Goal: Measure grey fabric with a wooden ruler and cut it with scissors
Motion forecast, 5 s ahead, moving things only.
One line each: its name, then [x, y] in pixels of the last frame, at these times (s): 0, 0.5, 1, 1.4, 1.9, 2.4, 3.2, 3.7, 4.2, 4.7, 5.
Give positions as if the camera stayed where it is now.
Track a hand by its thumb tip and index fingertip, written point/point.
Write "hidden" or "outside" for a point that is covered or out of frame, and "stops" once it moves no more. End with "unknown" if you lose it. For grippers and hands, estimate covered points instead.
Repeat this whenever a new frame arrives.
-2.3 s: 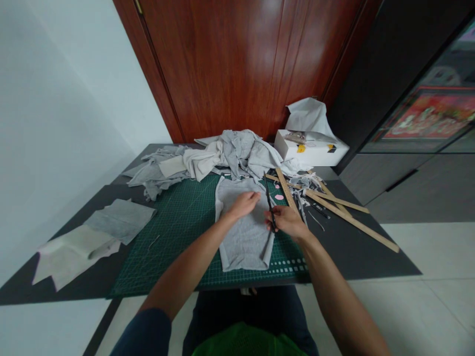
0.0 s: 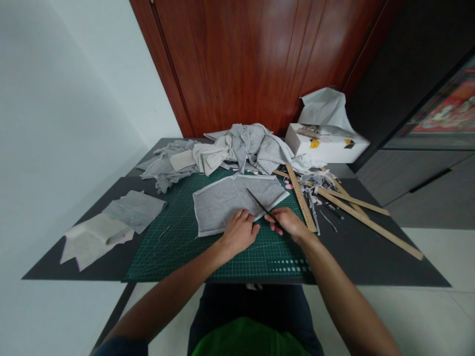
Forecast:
black scissors: [266, 212] [264, 210] [259, 205] [268, 205] [269, 207] [269, 227] [261, 254] stops
left hand: [257, 223]/[255, 221] [243, 201]/[242, 196] [239, 196]/[240, 191] [236, 208]/[239, 211] [241, 215]/[249, 219] [247, 221]/[251, 220] [244, 221]/[252, 220] [242, 220]/[253, 220] [242, 212]/[243, 217] [243, 222]/[245, 226] [244, 215]/[252, 219]
right hand: [263, 217]/[272, 226] [262, 214]/[268, 223] [257, 208]/[258, 215] [267, 209]/[273, 218] [266, 212]/[272, 220] [269, 232]/[271, 245] [266, 267]/[265, 286] [263, 263]/[262, 282] [264, 261]/[262, 280] [265, 264]/[262, 284] [268, 266]/[264, 286]

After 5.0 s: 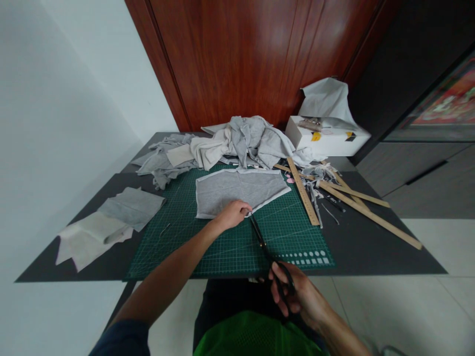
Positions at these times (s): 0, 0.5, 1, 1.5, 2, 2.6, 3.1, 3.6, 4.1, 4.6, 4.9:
black scissors: [265, 248] [265, 248] [263, 248] [263, 250] [263, 250] [264, 247] [262, 246] [261, 244] [259, 241] [258, 236] [257, 232]
left hand: [245, 210]/[253, 213] [249, 216]/[255, 216] [246, 218]/[255, 217] [248, 220]/[248, 219] [249, 217]/[247, 223] stops
right hand: [273, 261]/[269, 279] [272, 258]/[269, 278] [266, 264]/[270, 283] [265, 267]/[269, 284] [266, 265]/[269, 282] [265, 258]/[267, 275] [261, 256]/[265, 273] [260, 255]/[264, 272] [258, 250]/[262, 265] [255, 245]/[261, 259] [254, 241]/[259, 254]

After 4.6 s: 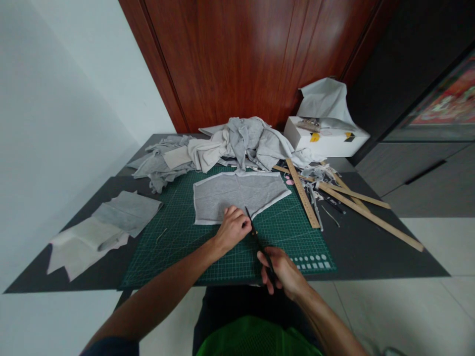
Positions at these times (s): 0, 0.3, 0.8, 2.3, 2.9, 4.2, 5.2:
black scissors: [258, 240] [256, 236] [256, 234] [251, 221] [250, 216] [248, 209] [245, 201]
right hand: [255, 250]/[261, 264] [254, 246]/[259, 259] [252, 243]/[257, 255] [249, 228]/[253, 240] [248, 223]/[253, 237] [248, 216]/[250, 228] [244, 210]/[247, 221]

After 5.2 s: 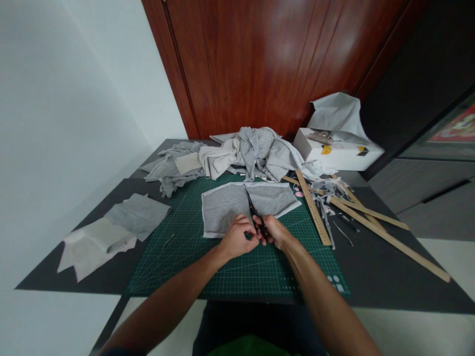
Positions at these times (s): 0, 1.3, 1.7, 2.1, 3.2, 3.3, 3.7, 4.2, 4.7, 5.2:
black scissors: [255, 212] [272, 215] [273, 186] [280, 193] [270, 200] [270, 199] [267, 206] [257, 216] [259, 224] [255, 218]
grey fabric piece: [244, 205] [242, 212] [239, 215] [241, 233] [237, 233] [236, 232] [236, 233] [242, 225] stops
left hand: [256, 236]/[256, 239] [240, 208]/[246, 203] [250, 227]/[249, 204] [255, 241]/[254, 217] [245, 191]/[248, 194] [244, 190]/[247, 195] [241, 194]/[246, 194] [233, 187]/[242, 187] stops
right hand: [253, 220]/[256, 233] [268, 228]/[272, 234] [267, 204]/[275, 204] [272, 212]/[283, 215] [263, 200]/[266, 215] [263, 201]/[266, 215] [265, 210]/[266, 222] [260, 217]/[261, 234] [262, 228]/[264, 244] [255, 221]/[257, 235]

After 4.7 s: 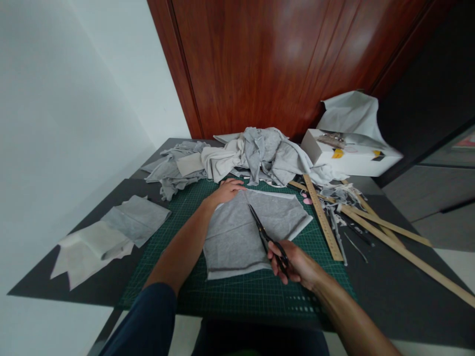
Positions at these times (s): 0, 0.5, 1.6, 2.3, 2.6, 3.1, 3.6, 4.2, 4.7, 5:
black scissors: [264, 234] [259, 228] [257, 222] [256, 221] [255, 218] [255, 215] [254, 213] [253, 213] [288, 211] [315, 211]
grey fabric piece: [246, 230] [246, 231] [245, 232] [244, 232] [244, 232] [243, 232] [243, 233] [242, 233] [233, 234] [234, 235]
right hand: [268, 240]/[269, 257] [260, 231]/[262, 246] [256, 228]/[259, 240] [256, 226]/[258, 235] [255, 223]/[257, 233] [255, 222]/[257, 230] [254, 219]/[257, 227] [254, 221]/[258, 231] [288, 229]/[291, 232] [313, 229]/[319, 225]

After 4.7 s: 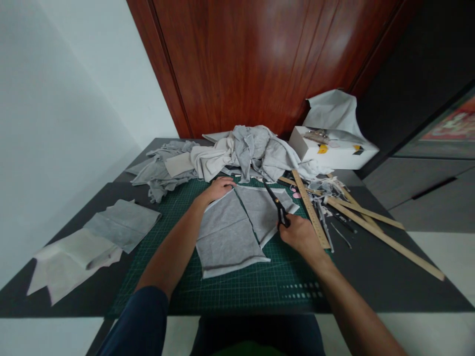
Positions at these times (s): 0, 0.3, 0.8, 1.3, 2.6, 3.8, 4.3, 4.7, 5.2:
black scissors: [278, 206] [303, 205] [316, 204] stops
grey fabric piece: [227, 232] [228, 234] [228, 234] [232, 240] [234, 244] [243, 216] [244, 213] stops
grey fabric offcut: [263, 210] [263, 210] [263, 210] [268, 211] [317, 234] [317, 234] [317, 234] [317, 234] [343, 236]
left hand: [230, 187]/[236, 186] [236, 189]/[242, 187] [238, 196]/[244, 195] [250, 192]/[255, 187] [241, 218]/[248, 211] [208, 229]/[216, 214] [226, 218]/[217, 222] [219, 225]/[212, 220] [225, 223]/[218, 220]
right hand: [280, 224]/[282, 226] [302, 221]/[308, 218] [301, 224]/[303, 223] [280, 216]/[283, 212] [245, 236]/[243, 239] [268, 211]/[274, 201] [271, 211]/[273, 198] [281, 211]/[282, 202] [316, 221]/[311, 219]

